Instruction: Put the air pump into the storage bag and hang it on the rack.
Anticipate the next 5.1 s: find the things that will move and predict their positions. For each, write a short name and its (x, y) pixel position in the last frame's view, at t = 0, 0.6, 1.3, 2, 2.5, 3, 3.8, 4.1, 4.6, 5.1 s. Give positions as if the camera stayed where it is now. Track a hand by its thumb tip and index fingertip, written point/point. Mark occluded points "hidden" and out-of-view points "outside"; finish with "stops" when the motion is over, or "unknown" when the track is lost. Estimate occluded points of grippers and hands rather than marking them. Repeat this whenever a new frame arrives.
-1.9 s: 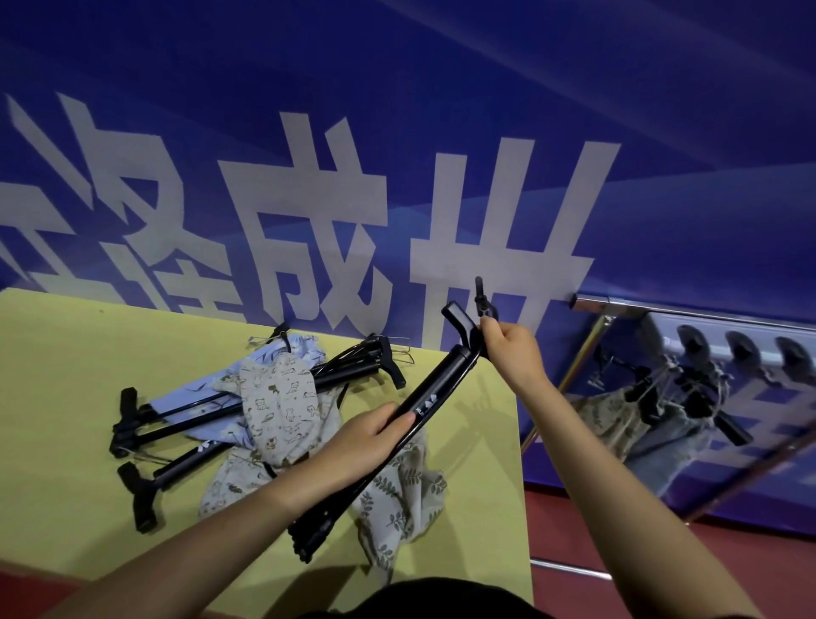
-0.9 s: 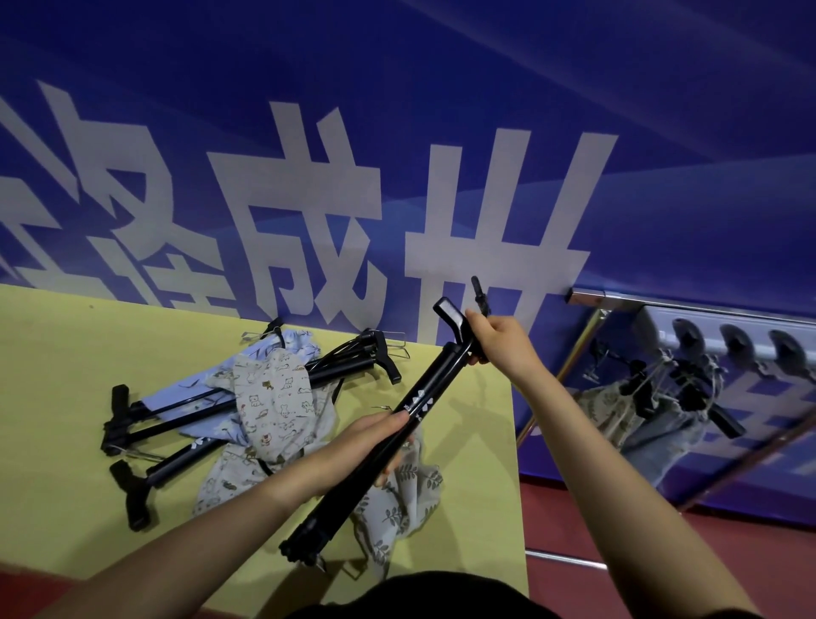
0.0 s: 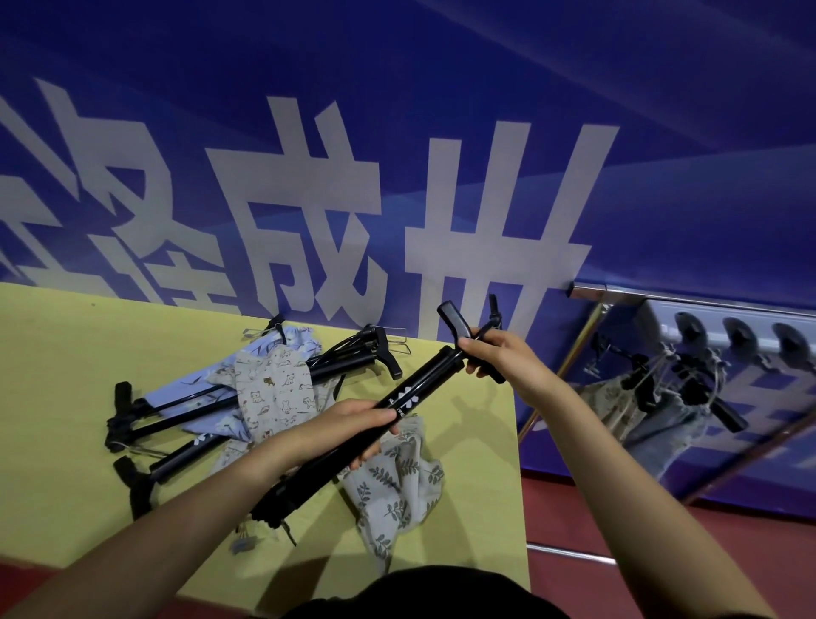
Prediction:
black air pump with white logo: (377, 421) (396, 408) (431, 399) (430, 381) (454, 371) (476, 383) (460, 381) (460, 421) (444, 411) (419, 400)
leaf-print drawstring bag: (395, 488) (395, 488) (395, 488) (395, 488) (395, 488) (387, 481) (385, 491) (386, 512) (394, 514) (388, 495)
left hand: (399, 411)/(398, 431) (408, 398)/(406, 411) (367, 409)/(360, 446) (365, 408)/(376, 431) (302, 446)/(302, 479) (342, 466)/(330, 431) (372, 425)/(367, 435) (346, 456)/(318, 493) (351, 476)/(355, 472) (366, 409)/(377, 399)
right hand: (458, 341)/(453, 349) (484, 348)/(470, 359) (479, 357)/(475, 356) (404, 388)/(397, 399) (430, 381)/(428, 383) (447, 395)/(445, 399) (430, 400)/(423, 400) (425, 443)/(418, 440) (410, 440)/(407, 434) (393, 439)/(397, 430)

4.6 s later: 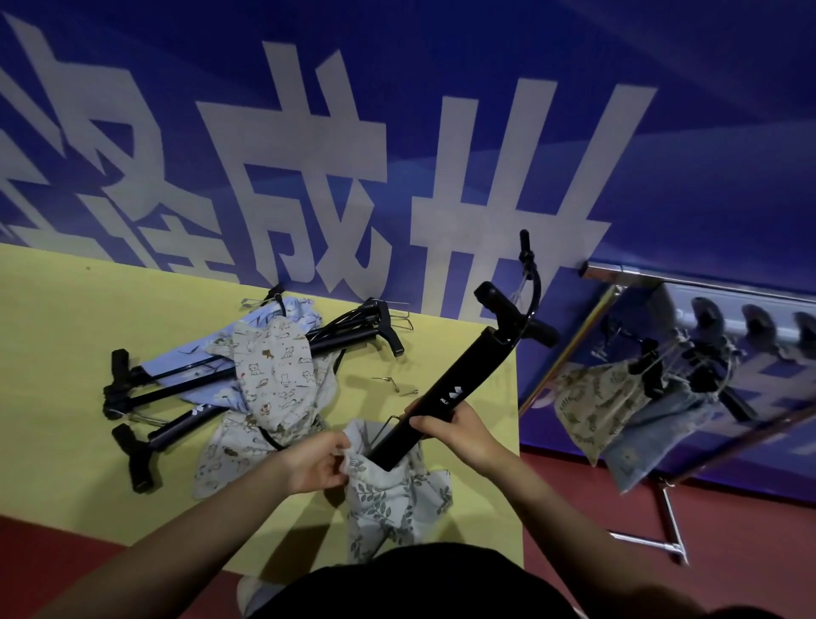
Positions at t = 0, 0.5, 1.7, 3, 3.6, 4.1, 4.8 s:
black air pump with white logo: (446, 393) (422, 381) (365, 387) (425, 385) (448, 366) (437, 355) (424, 337)
leaf-print drawstring bag: (393, 495) (387, 477) (387, 460) (436, 447) (430, 422) (416, 402) (406, 405)
left hand: (350, 453)/(354, 449) (366, 388)/(378, 378) (363, 330)/(366, 336) (416, 399)/(403, 363) (374, 334)/(369, 351) (395, 297)/(389, 305) (402, 311)/(398, 307)
right hand: (411, 421)/(408, 415) (393, 420)/(398, 410) (411, 407)/(418, 416) (434, 335)/(438, 352) (469, 329)/(467, 345) (457, 332)/(457, 349) (485, 352)/(505, 367)

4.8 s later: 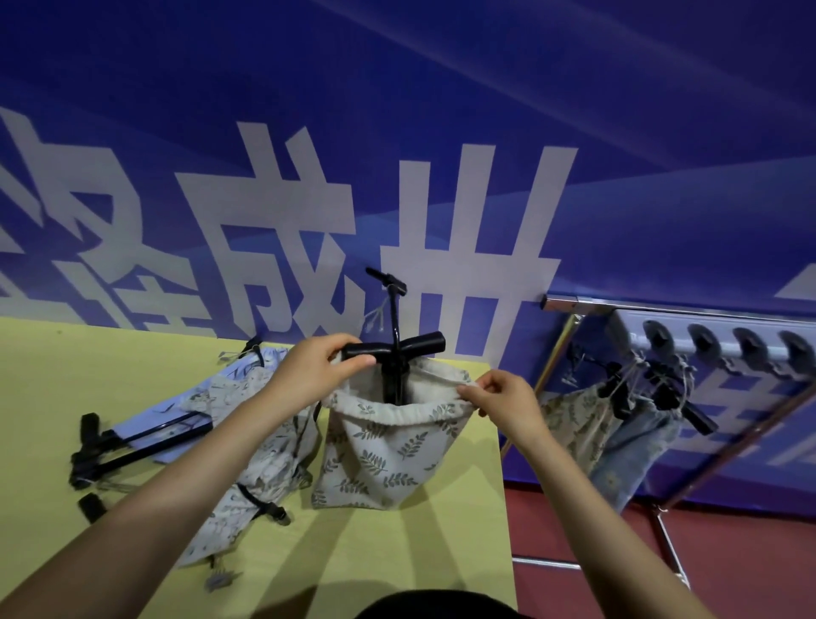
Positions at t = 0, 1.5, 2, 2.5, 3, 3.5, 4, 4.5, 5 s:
black air pump with white logo: (395, 376) (405, 378) (422, 387) (417, 376) (427, 397) (414, 399) (417, 401) (419, 378) (402, 404)
leaf-print drawstring bag: (383, 444) (395, 447) (403, 452) (412, 453) (400, 478) (396, 489) (391, 472) (395, 454) (370, 464)
left hand: (373, 353)/(369, 350) (388, 350)/(397, 345) (415, 365)/(434, 359) (404, 357)/(421, 357) (423, 374)/(435, 370) (411, 438)/(395, 454) (352, 365)/(355, 372) (339, 320)/(358, 313) (357, 332)/(377, 326)
right hand: (456, 386)/(476, 400) (469, 346)/(468, 364) (486, 338)/(477, 348) (502, 315)/(489, 317) (442, 375)/(443, 386) (429, 369)/(427, 375) (423, 391)/(426, 377) (429, 379)/(426, 360) (420, 405)/(415, 392)

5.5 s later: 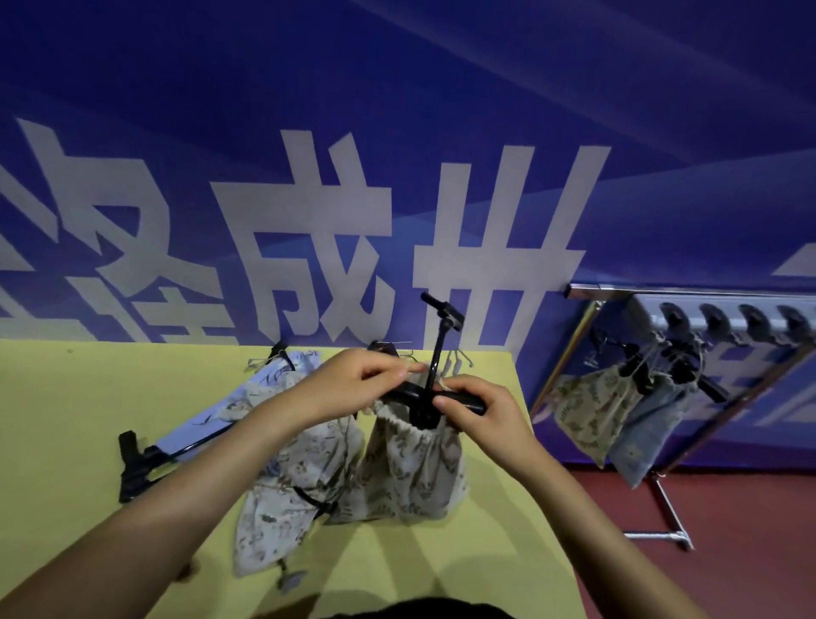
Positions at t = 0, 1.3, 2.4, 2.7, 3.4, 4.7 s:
black air pump with white logo: (426, 406) (486, 373) (614, 366) (629, 377) (802, 371) (763, 380)
leaf-print drawstring bag: (411, 470) (442, 423) (628, 447) (627, 455) (778, 430) (754, 408)
left hand: (411, 368)/(430, 363) (490, 366)/(492, 356) (595, 324)/(621, 333) (629, 359)/(640, 327) (744, 303)/(770, 292) (730, 352)/(747, 353)
right hand: (433, 398)/(435, 389) (535, 333)/(519, 334) (617, 336)/(620, 355) (644, 334)/(651, 346) (778, 319)/(795, 334) (739, 343)/(748, 346)

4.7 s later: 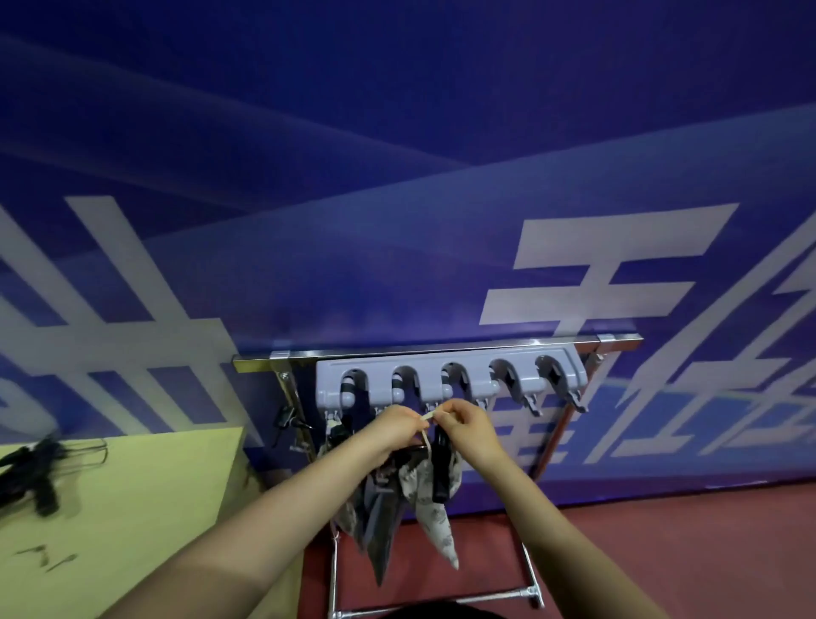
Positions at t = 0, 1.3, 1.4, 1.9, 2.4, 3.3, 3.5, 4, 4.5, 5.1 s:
black air pump with white logo: (441, 470) (430, 453) stops
leaf-print drawstring bag: (431, 508) (442, 495) stops
extended black air pump: (19, 482) (19, 482) (19, 482) outside outside outside outside outside stops
left hand: (423, 428)/(426, 433) (15, 584)/(40, 584) outside outside outside outside outside outside outside outside
right hand: (437, 414)/(436, 421) (75, 533)/(32, 549) (34, 554)/outside outside/(5, 528) outside/(26, 501) outside (5, 533)/outside outside outside outside

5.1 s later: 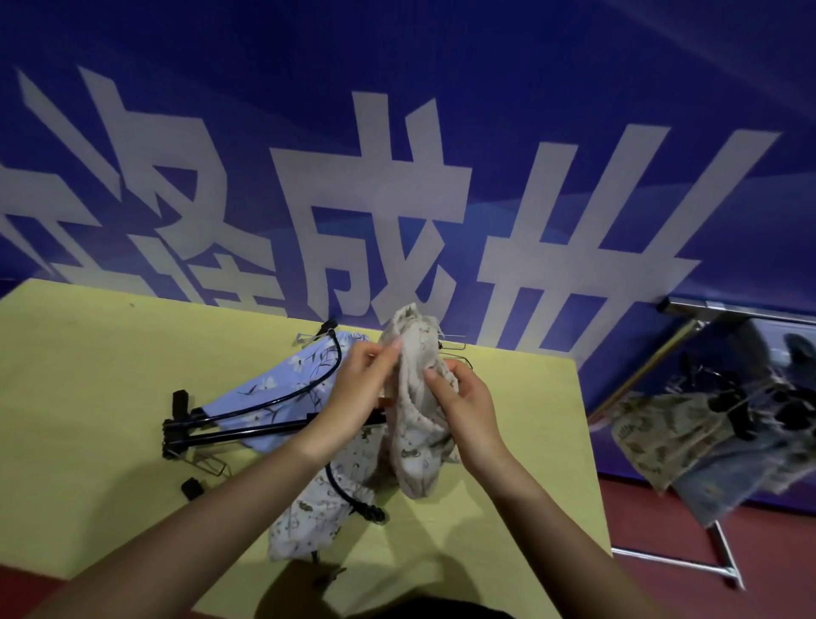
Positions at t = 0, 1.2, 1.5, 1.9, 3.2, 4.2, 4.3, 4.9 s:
extended black air pump: (300, 425) (300, 425) (300, 425) (300, 425) (300, 425) (300, 425) (300, 425) (319, 418)
cartoon-print drawstring bag: (418, 396) (392, 401) (385, 431) (357, 456) (375, 462) (438, 508) (433, 507) (457, 499)
left hand: (403, 340)/(397, 355) (380, 336)/(382, 337) (380, 361)/(387, 374) (353, 405)/(343, 420) (373, 399)/(400, 408) (424, 444)/(440, 457) (413, 443)/(424, 453) (213, 411)/(187, 403)
right hand: (427, 369)/(420, 369) (431, 432)/(416, 433) (495, 445)/(496, 441) (478, 432)/(482, 432) (406, 440)/(402, 437) (489, 472)/(496, 504) (487, 465)/(495, 495) (446, 399)/(461, 416)

